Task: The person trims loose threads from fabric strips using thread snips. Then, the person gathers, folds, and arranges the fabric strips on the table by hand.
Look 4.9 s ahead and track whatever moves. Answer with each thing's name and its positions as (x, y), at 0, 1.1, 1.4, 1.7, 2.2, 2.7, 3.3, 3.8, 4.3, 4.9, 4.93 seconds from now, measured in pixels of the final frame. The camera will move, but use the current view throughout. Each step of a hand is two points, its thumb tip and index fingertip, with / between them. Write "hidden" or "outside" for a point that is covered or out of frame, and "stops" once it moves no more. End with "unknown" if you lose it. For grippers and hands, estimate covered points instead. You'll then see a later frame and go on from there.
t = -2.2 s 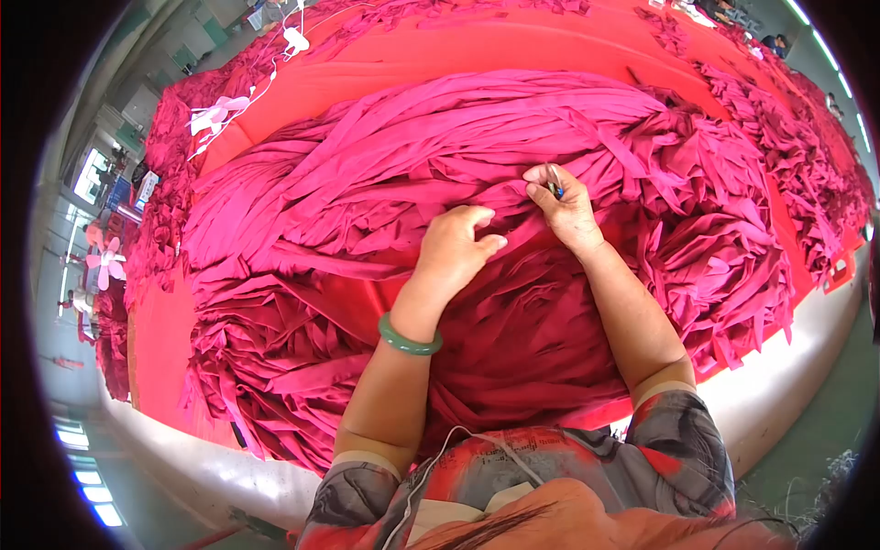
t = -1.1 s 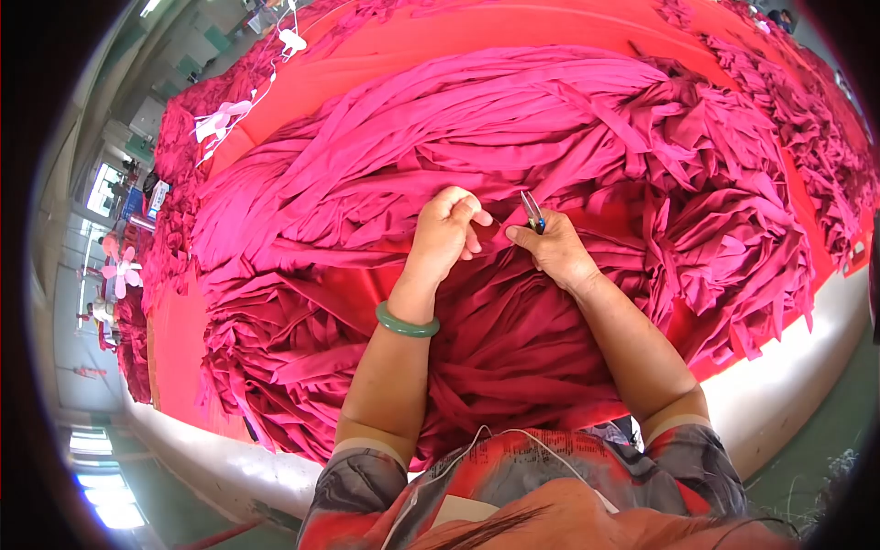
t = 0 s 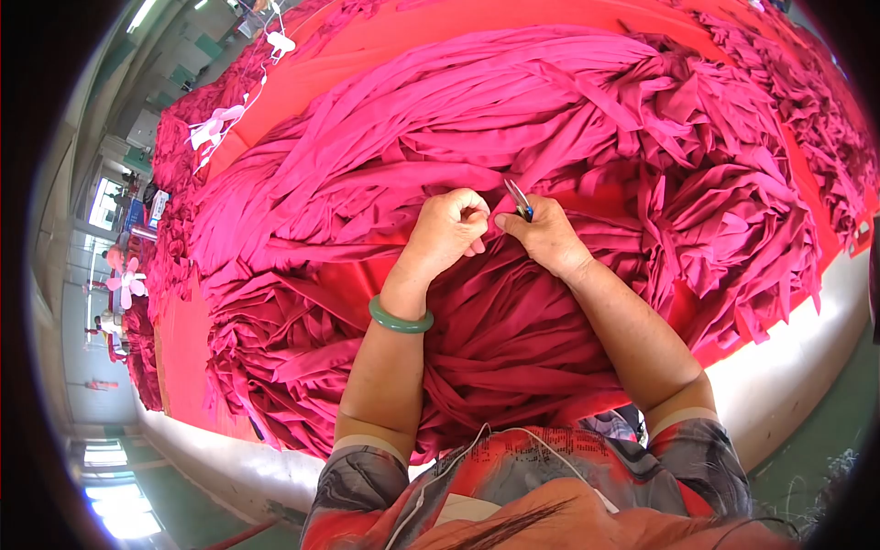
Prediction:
blue-handled thread snips: (521, 202) (526, 199) (529, 196) (502, 235) (503, 237) (501, 234) (531, 207) (501, 249) (542, 207) (506, 235) (506, 235)
left hand: (481, 215)/(486, 218) (485, 203)/(488, 209) (478, 202)/(483, 207) (474, 198)/(479, 202) (480, 200)/(483, 205) (482, 203)/(487, 207) (476, 203)/(482, 206) (462, 198)/(469, 200) (494, 221)/(506, 205) (469, 190)/(472, 196) (469, 190)/(472, 196)
right hand: (498, 221)/(517, 229) (498, 212)/(508, 219) (508, 197)/(512, 211) (504, 217)/(491, 245) (505, 212)/(491, 240) (500, 217)/(494, 240) (498, 222)/(509, 224) (486, 255)/(497, 260) (511, 214)/(514, 226) (507, 213)/(487, 245) (506, 213)/(487, 246)

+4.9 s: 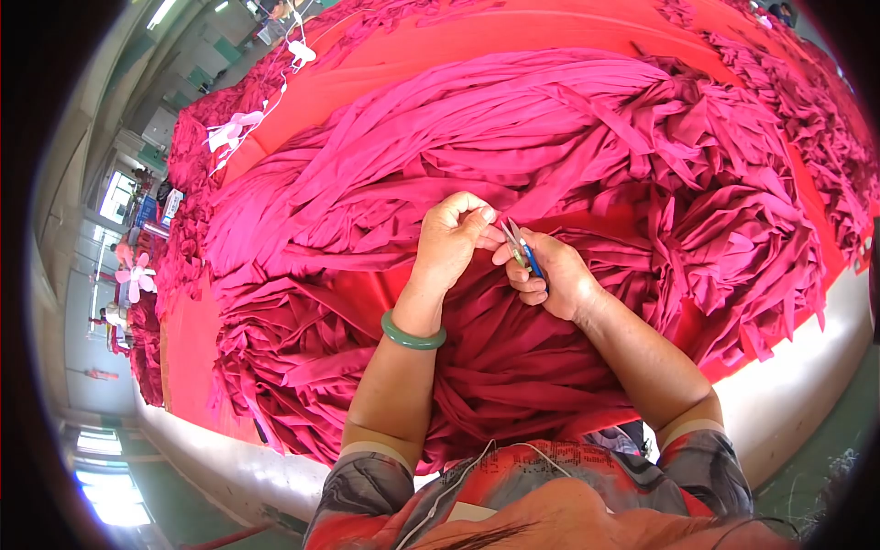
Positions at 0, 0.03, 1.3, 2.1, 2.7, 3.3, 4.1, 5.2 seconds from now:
blue-handled thread snips: (523, 252) (522, 251) (520, 253) (533, 241) (577, 202) (577, 203) (506, 221) (516, 204)
magenta fabric strip: (500, 227) (500, 227) (503, 222) (508, 225) (524, 224) (499, 223) (470, 229) (480, 232)
left hand: (488, 207)/(491, 213) (488, 207)/(491, 213) (493, 214)/(500, 216) (493, 218)/(499, 221) (521, 344)/(517, 339) (475, 233)/(476, 226) (459, 216)/(464, 213) (473, 228)/(473, 217)
right hand: (524, 230)/(504, 260) (523, 231)/(504, 261) (521, 230)/(509, 259) (536, 220)/(521, 248) (548, 208)/(556, 208) (549, 203)/(557, 210) (482, 228)/(489, 221) (484, 215)/(484, 218)

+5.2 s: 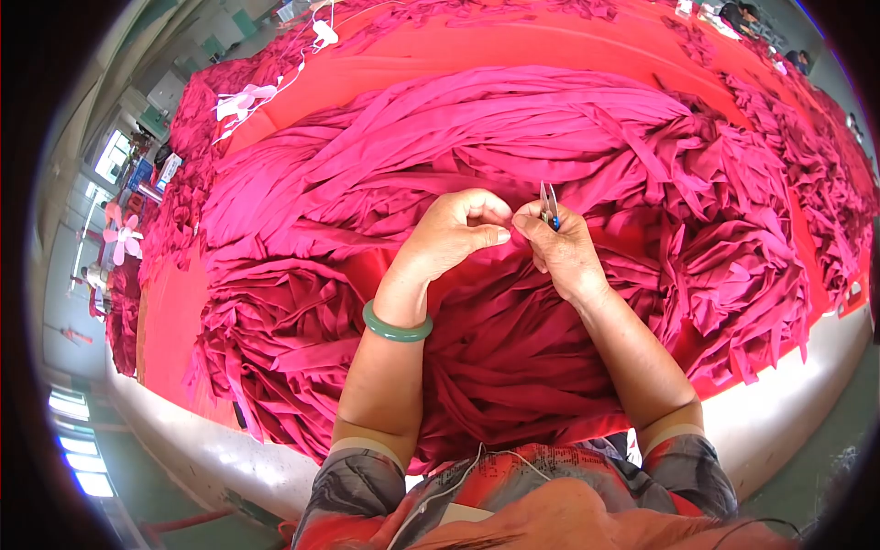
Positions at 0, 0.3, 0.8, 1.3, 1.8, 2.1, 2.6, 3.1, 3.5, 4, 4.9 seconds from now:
blue-handled thread snips: (551, 210) (553, 211) (551, 214) (565, 202) (580, 193) (563, 205) (571, 196) (571, 194) (571, 195) (563, 199) (548, 208)
magenta fabric strip: (513, 232) (516, 232) (509, 233) (514, 229) (524, 208) (511, 204) (531, 222) (526, 221) (532, 225) (531, 226) (516, 232)
left hand: (508, 228)/(508, 217) (514, 227)/(514, 224) (505, 218)/(508, 218) (528, 275)/(504, 282) (517, 207)/(510, 179) (521, 213)/(512, 183) (521, 212)/(516, 189) (521, 209)/(509, 180) (521, 211)/(523, 199) (524, 229)/(526, 207) (509, 211)/(512, 218)
right hand: (520, 217)/(518, 220) (524, 214)/(520, 218) (517, 230)/(519, 218) (528, 218)/(529, 210) (539, 204)/(541, 197) (526, 212)/(524, 197) (542, 200)/(542, 208) (541, 204)/(534, 207) (543, 197)/(544, 210) (535, 208)/(534, 219) (532, 231)/(528, 209)

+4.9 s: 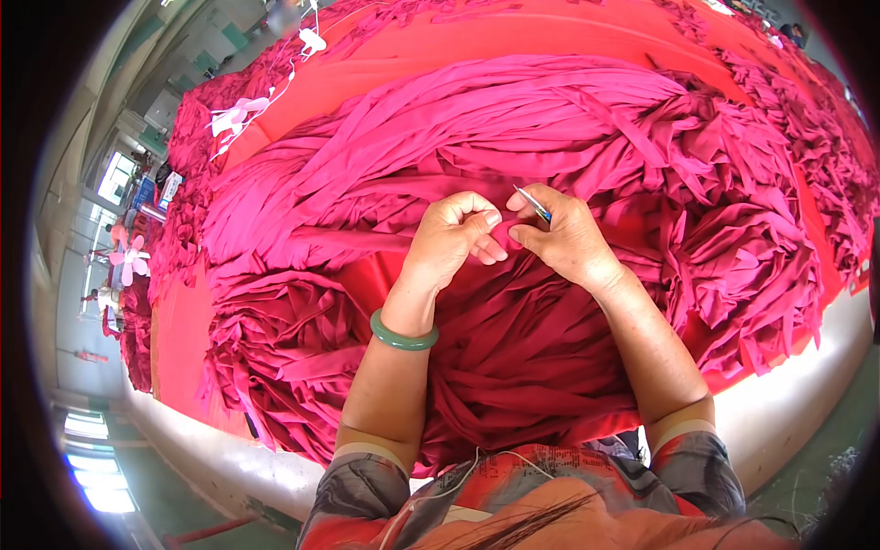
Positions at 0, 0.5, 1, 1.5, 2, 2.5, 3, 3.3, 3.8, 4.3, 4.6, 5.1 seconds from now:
blue-handled thread snips: (535, 205) (528, 235) (496, 259) (496, 258) (496, 256) (499, 257) (499, 252) (548, 200) (585, 203) (608, 216) (605, 221) (578, 244)
magenta fabric strip: (503, 232) (487, 229) (487, 219) (488, 216) (487, 217) (490, 218) (485, 220) (498, 240) (503, 229) (513, 230) (515, 235) (508, 255)
left hand: (494, 211)/(499, 217) (482, 203)/(481, 214) (482, 205)/(479, 216) (480, 201)/(479, 214) (480, 205)/(480, 216) (483, 207)/(482, 217) (477, 201)/(478, 211) (478, 225)/(473, 231) (443, 246)/(445, 229) (442, 278)/(451, 270) (449, 283)/(464, 269) (457, 303)/(466, 297)
right hand: (520, 230)/(515, 207) (543, 200)/(505, 230) (503, 228)/(478, 255) (507, 223)/(482, 258) (503, 226)/(482, 256) (504, 226)/(485, 256) (504, 223)/(490, 257) (534, 213)/(535, 187) (571, 219)/(571, 206) (598, 212)/(606, 203) (592, 215)/(598, 205) (548, 245)/(557, 239)

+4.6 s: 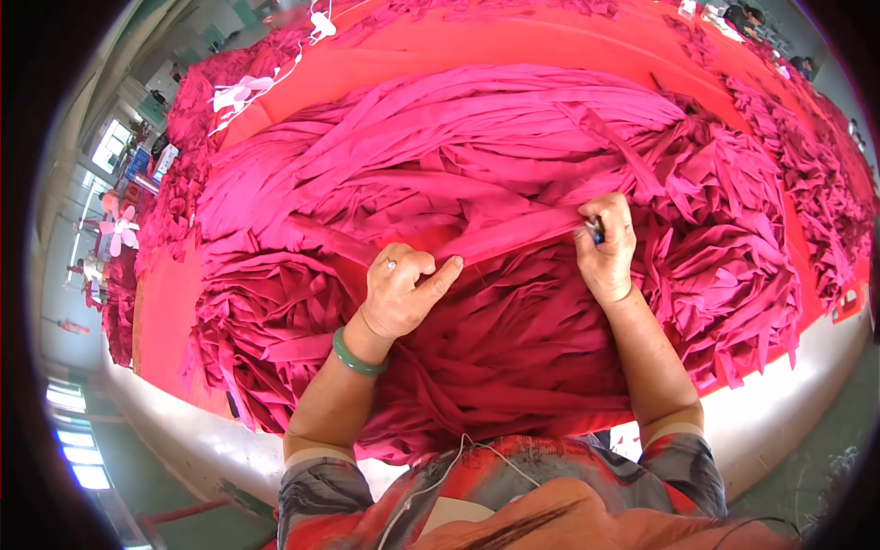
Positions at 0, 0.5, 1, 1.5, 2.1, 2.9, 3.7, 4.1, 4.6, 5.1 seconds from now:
blue-handled thread snips: (594, 230) (567, 249) (571, 254) (567, 252) (584, 238) (541, 270) (534, 231) stops
magenta fabric strip: (509, 235) (501, 254) (535, 245) (522, 236) (534, 235) (516, 238) (524, 244) (526, 247) (531, 253) (531, 254)
left hand: (443, 275)/(459, 263) (450, 294)/(459, 289) (534, 243)/(534, 248) (520, 241)/(523, 235) (517, 239)/(526, 228) (506, 223)/(506, 223) (514, 234)/(514, 229) (515, 234)/(515, 232) (522, 241)/(521, 239) (525, 242)/(522, 239)
right hand: (582, 223)/(589, 214) (538, 247)/(548, 243) (546, 249)/(552, 242) (532, 251)/(535, 236) (551, 239)/(551, 241) (553, 239)/(524, 273) (550, 237)/(551, 230) (551, 236)/(556, 232) (553, 247)/(566, 239) (548, 243)/(564, 237)

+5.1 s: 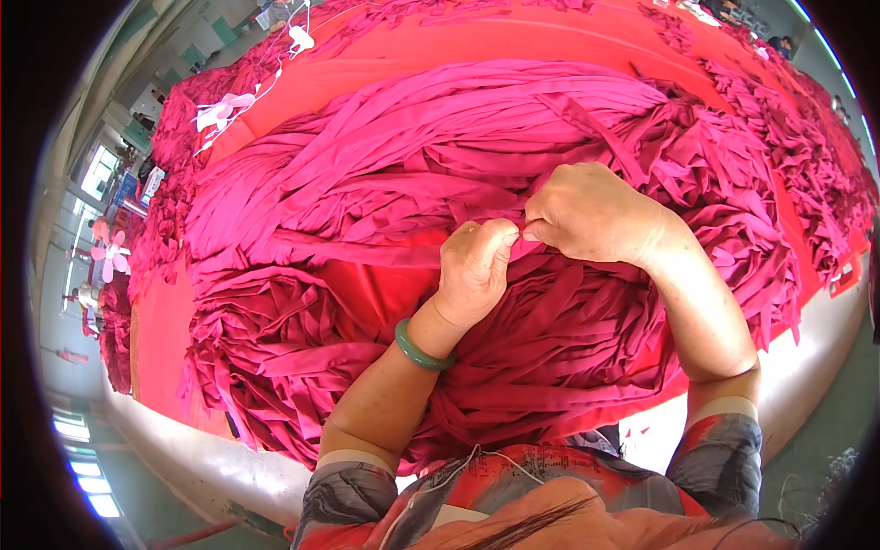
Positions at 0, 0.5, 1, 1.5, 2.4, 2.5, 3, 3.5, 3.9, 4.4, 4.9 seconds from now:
blue-handled thread snips: (524, 227) (527, 218) (575, 188) (562, 262) (578, 275) (580, 276) (474, 213) (476, 175) (425, 262) (506, 214) (515, 230)
magenta fabric strip: (523, 246) (522, 242) (496, 222) (509, 269) (443, 316) (445, 308) hidden hidden hidden hidden hidden
magenta fabric strip: hidden hidden hidden hidden hidden hidden hidden (432, 215) (404, 236) (429, 228) (475, 236)
left hand: (515, 235)/(513, 232) (511, 229)/(509, 229) (434, 201)/(442, 202) (462, 292)/(455, 283) (338, 337)/(330, 328) (327, 307)/(323, 298) (426, 245)/(420, 210) (402, 243)/(402, 221) (377, 230)/(394, 228) (369, 246)/(375, 239) (452, 192)/(458, 188)
right hand: (540, 233)/(555, 226) (540, 228)/(550, 215) (556, 200)/(555, 202) (567, 271)/(567, 266) (580, 289)/(581, 281) (581, 287)/(582, 279) (473, 218)/(468, 193) (461, 189)/(462, 173) (427, 255)/(416, 254) (489, 205)/(486, 193) (501, 236)/(499, 236)

